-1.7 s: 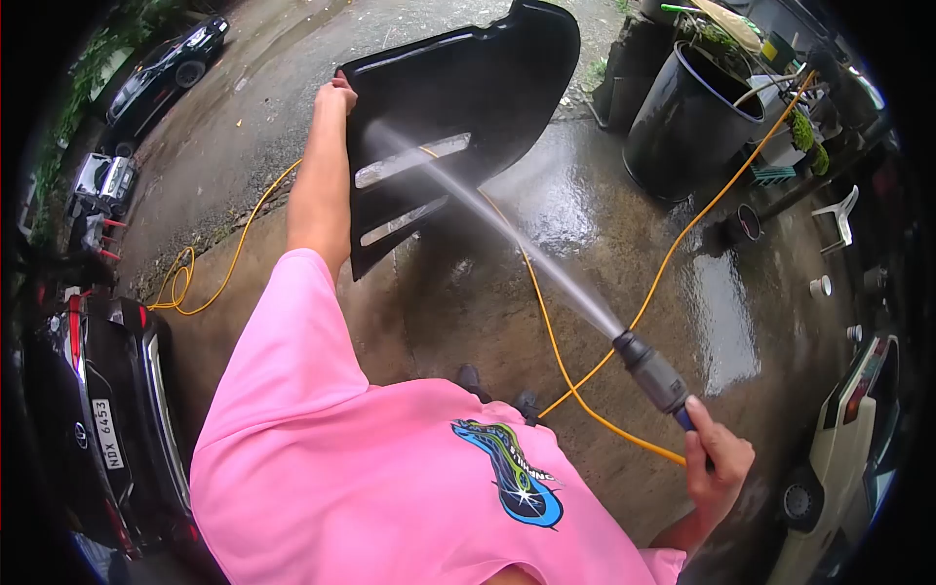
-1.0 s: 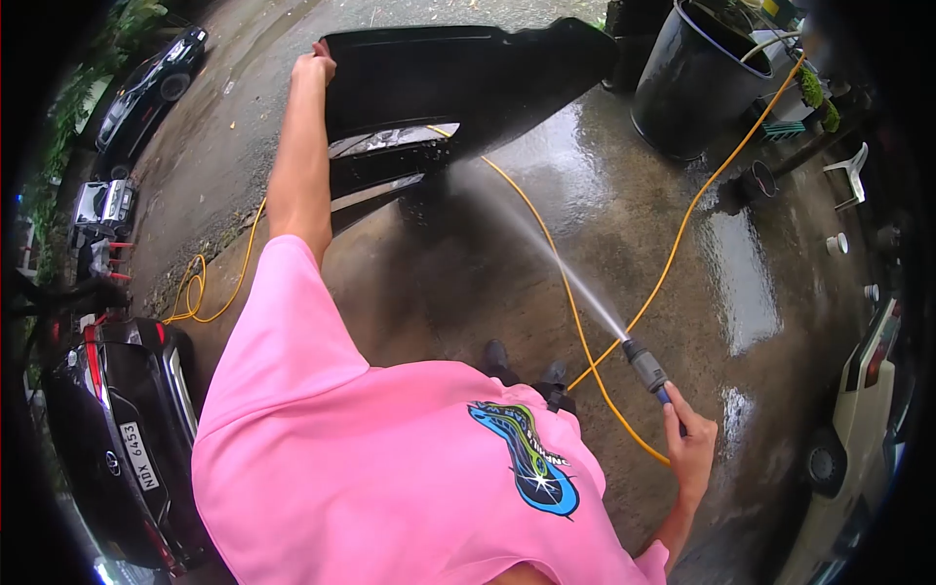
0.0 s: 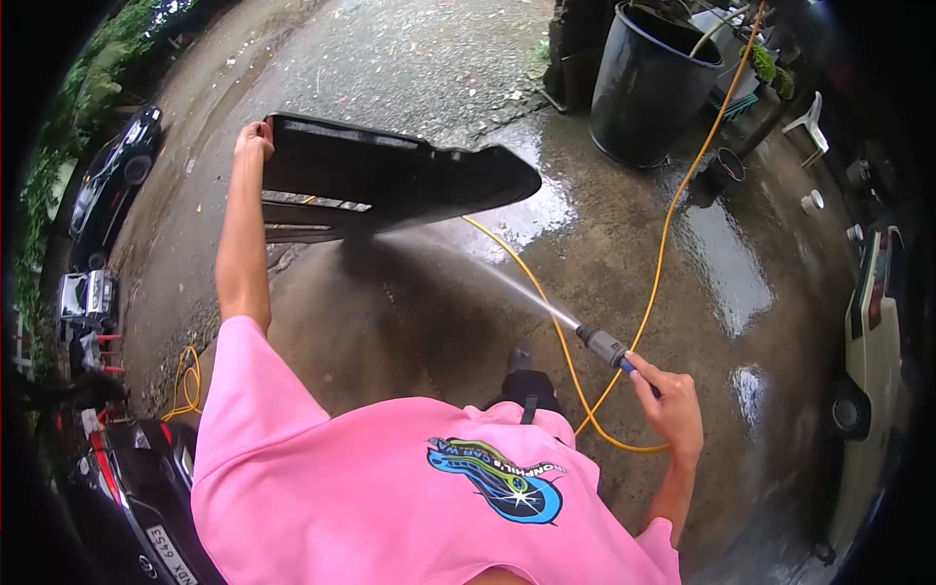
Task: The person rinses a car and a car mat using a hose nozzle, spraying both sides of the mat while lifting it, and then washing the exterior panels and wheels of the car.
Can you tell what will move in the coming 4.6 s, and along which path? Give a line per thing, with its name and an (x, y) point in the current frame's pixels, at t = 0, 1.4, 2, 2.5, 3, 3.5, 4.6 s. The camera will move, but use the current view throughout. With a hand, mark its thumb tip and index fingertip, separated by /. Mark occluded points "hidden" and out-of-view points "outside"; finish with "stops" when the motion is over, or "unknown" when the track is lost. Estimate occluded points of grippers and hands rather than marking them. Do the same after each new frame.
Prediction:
black rubber car mat: (383, 175) (357, 8) outside outside outside outside outside
grey and blue hose nozzle: (605, 348) (524, 24) outside outside outside outside outside
long yellow hose: (592, 417) (487, 47) outside outside outside outside outside
left hand: (261, 116)/(257, 115) (242, 8)/(244, 8) outside outside outside outside outside
right hand: (641, 372)/(637, 351) (535, 20)/(538, 23) outside outside outside outside outside

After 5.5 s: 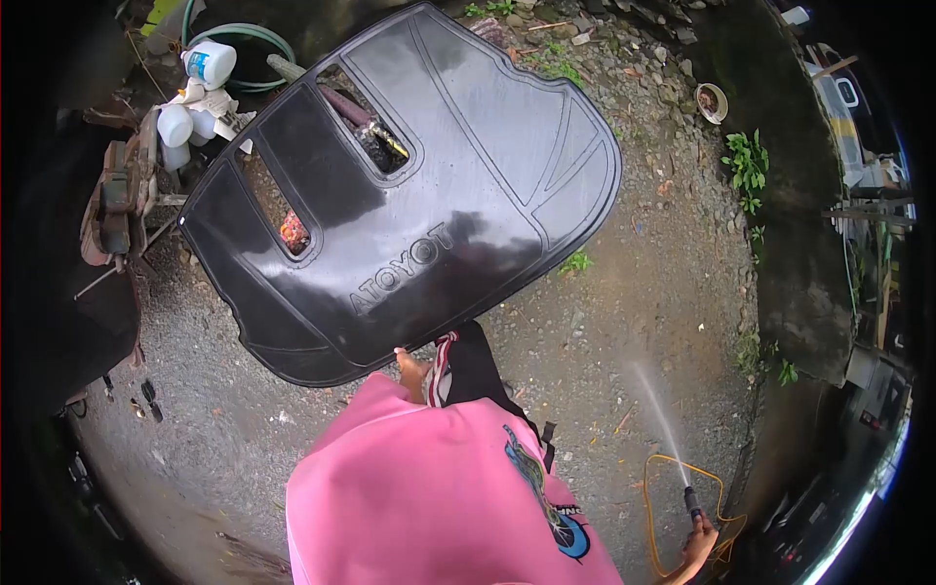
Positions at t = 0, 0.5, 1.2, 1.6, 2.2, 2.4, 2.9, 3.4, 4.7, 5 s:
grey and blue hose nozzle: (692, 503) (666, 571) outside outside outside outside outside outside outside outside
long yellow hose: (648, 490) (639, 528) (651, 557) (670, 583) outside outside (740, 583) (770, 561) (763, 578) outside
left hand: (392, 339)/(406, 344) (401, 347)/(421, 342) (660, 548)/(661, 542) outside (685, 584)/(678, 584) (710, 581)/(704, 583) (738, 556)/(733, 556) (770, 538)/(765, 537) (757, 561)/(757, 558) (750, 569)/(750, 566)
right hand: (699, 515)/(700, 509) (671, 578)/(671, 577) outside outside outside outside outside outside outside outside

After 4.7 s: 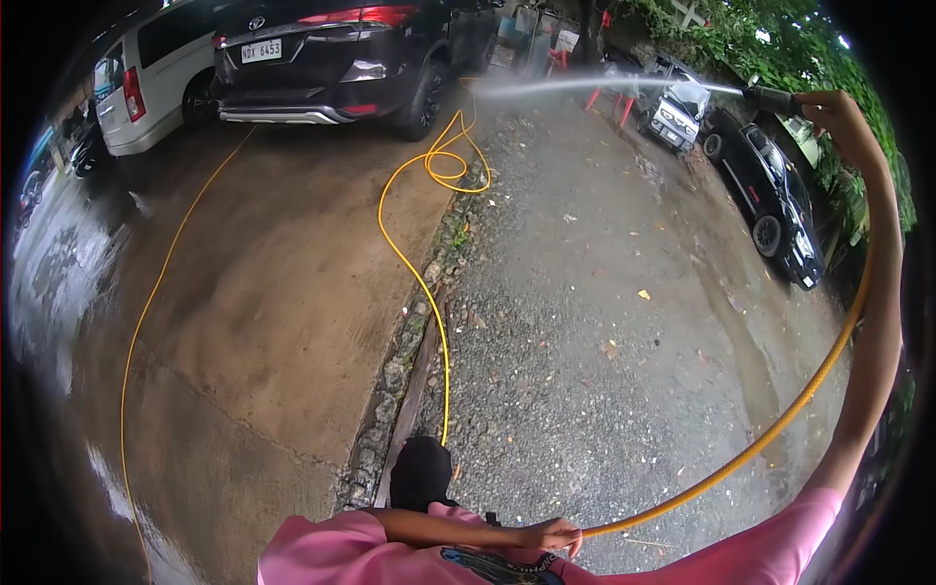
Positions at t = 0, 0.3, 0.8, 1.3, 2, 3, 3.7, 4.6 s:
grey and blue hose nozzle: (772, 99) (722, 40) (652, 19) (615, 17) (601, 2) (590, 5) outside (567, 5)
long yellow hose: (702, 483) (685, 286) (634, 162) (606, 102) (595, 64) (596, 46) (583, 34) (581, 30)
left hand: (580, 530)/(567, 550) (592, 373)/(582, 401) (583, 245)/(579, 265) (577, 165)/(577, 180) (577, 114)/(577, 122) (590, 85)/(592, 90) (581, 71)/(580, 74) (543, 57)/(544, 57)
right hand: (810, 101)/(800, 89) (750, 43)/(746, 35) (669, 18)/(669, 14) (626, 16)/(627, 14) (609, 4)/(611, 1) (596, 6)/(597, 5) (576, 1)/(580, 3) (573, 5)/(572, 4)

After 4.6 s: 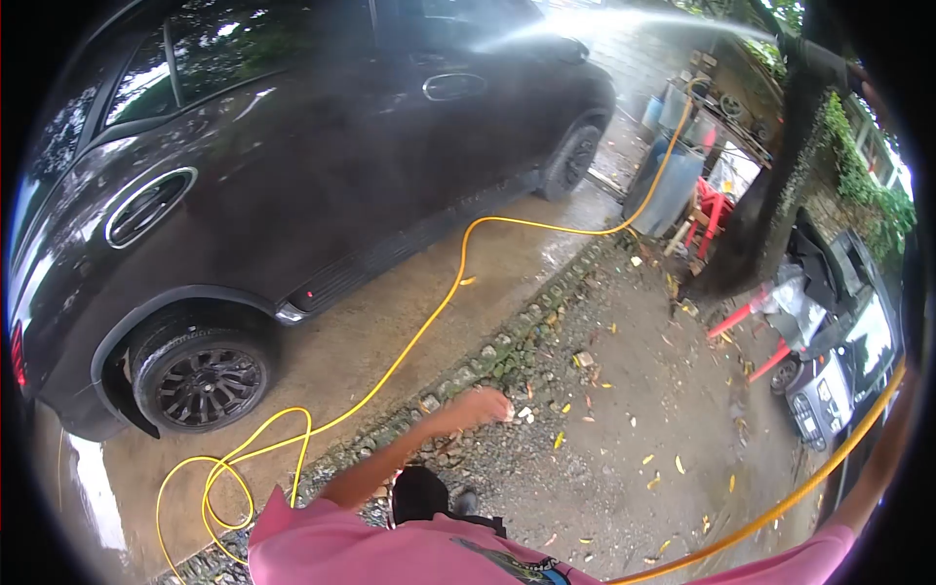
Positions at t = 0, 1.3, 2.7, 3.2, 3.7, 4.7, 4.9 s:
grey and blue hose nozzle: (812, 58) outside hidden hidden (743, 62) (662, 256) (671, 260)
long yellow hose: (790, 500) (779, 364) (852, 402) (868, 386) (804, 332) (686, 358) (691, 359)
left hand: (496, 414)/(506, 409) (160, 193)/(147, 199) (673, 485)/(685, 486) (716, 520)/(720, 531) (698, 449)/(690, 475) (703, 294)/(704, 293) (712, 297)/(712, 302)

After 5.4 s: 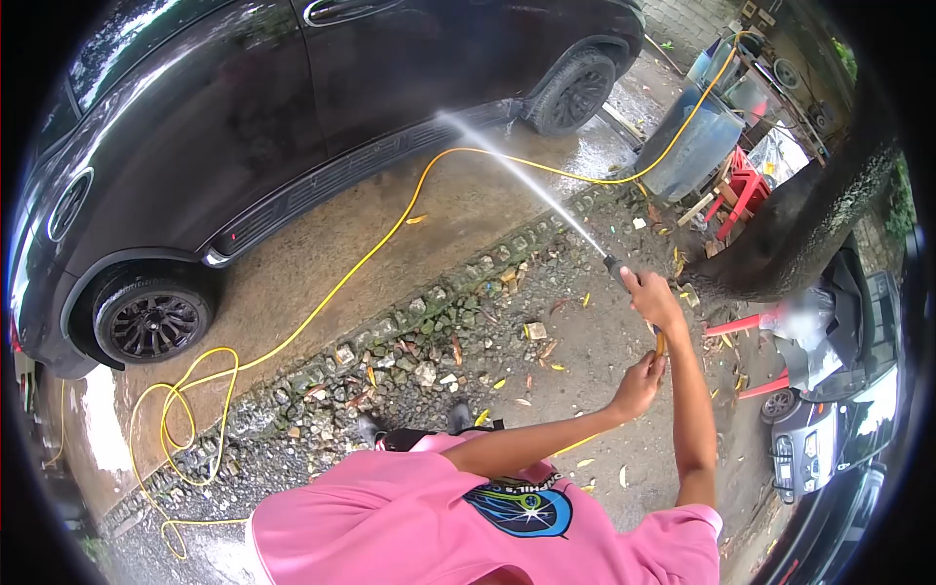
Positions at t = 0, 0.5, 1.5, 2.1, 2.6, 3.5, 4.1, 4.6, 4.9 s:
grey and blue hose nozzle: (619, 271) (654, 273) (715, 140) (704, 67) (685, 34) (696, 65) (694, 61) (678, 50) (656, 60)
long yellow hose: (578, 445) (594, 425) (712, 222) (722, 142) (726, 122) (717, 126) (732, 127) (736, 125) (704, 128)
left hand: (664, 353)/(661, 367) (674, 351)/(676, 356) (673, 253)/(665, 275) (711, 163)/(713, 180) (718, 182)/(722, 200) (711, 185)/(711, 191) (721, 173)/(719, 180) (722, 177)/(719, 183) (705, 190)/(702, 196)
right hand: (625, 266)/(636, 285) (672, 291)/(673, 281) (729, 144)/(726, 145) (715, 63)/(717, 67) (693, 30)/(694, 29) (705, 62)/(703, 62) (703, 60)/(701, 61) (686, 49)/(682, 49) (661, 61)/(657, 61)

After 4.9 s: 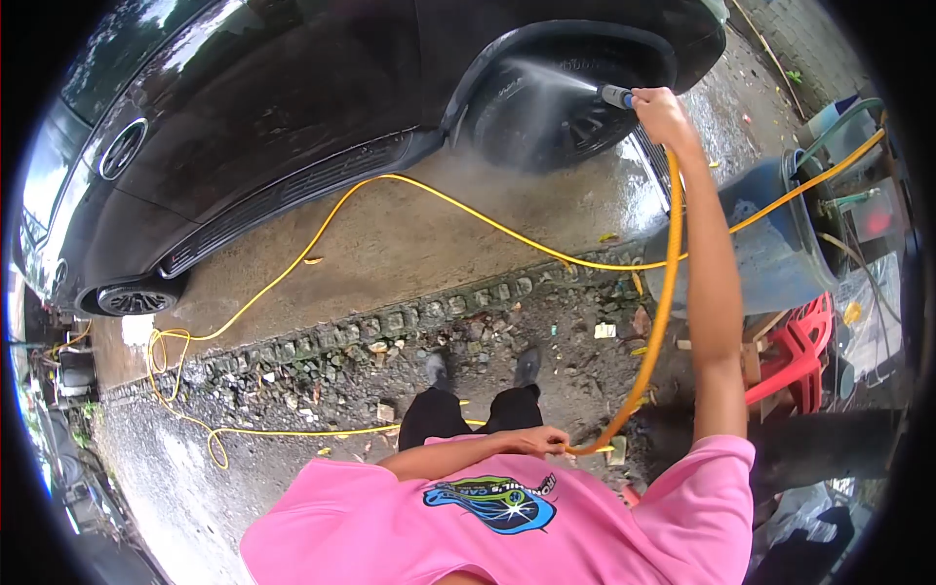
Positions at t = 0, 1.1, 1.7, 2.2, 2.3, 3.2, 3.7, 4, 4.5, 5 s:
grey and blue hose nozzle: (617, 97) (459, 181) (485, 193) (619, 241) (645, 234) (659, 226) (675, 233) (686, 226) (680, 242) (690, 210)
long yellow hose: (655, 344) (462, 337) (490, 325) (601, 369) (611, 370) (646, 368) (659, 366) (659, 366) (667, 364) (693, 335)
left hand: (564, 453)/(559, 452) (473, 367)/(486, 390) (507, 396)/(504, 404) (567, 432)/(561, 436) (574, 433)/(568, 437) (608, 421)/(600, 428) (609, 422)/(606, 421) (612, 418)/(607, 418) (618, 419)/(611, 422) (658, 390)/(647, 401)
right hand: (630, 101)/(628, 98) (448, 194)/(460, 187) (487, 197)/(497, 191) (632, 248)/(638, 243) (648, 253)/(652, 247) (678, 241)/(679, 236) (692, 243)/(692, 236) (694, 244)/(694, 239) (696, 250)/(693, 245) (712, 210)/(706, 210)

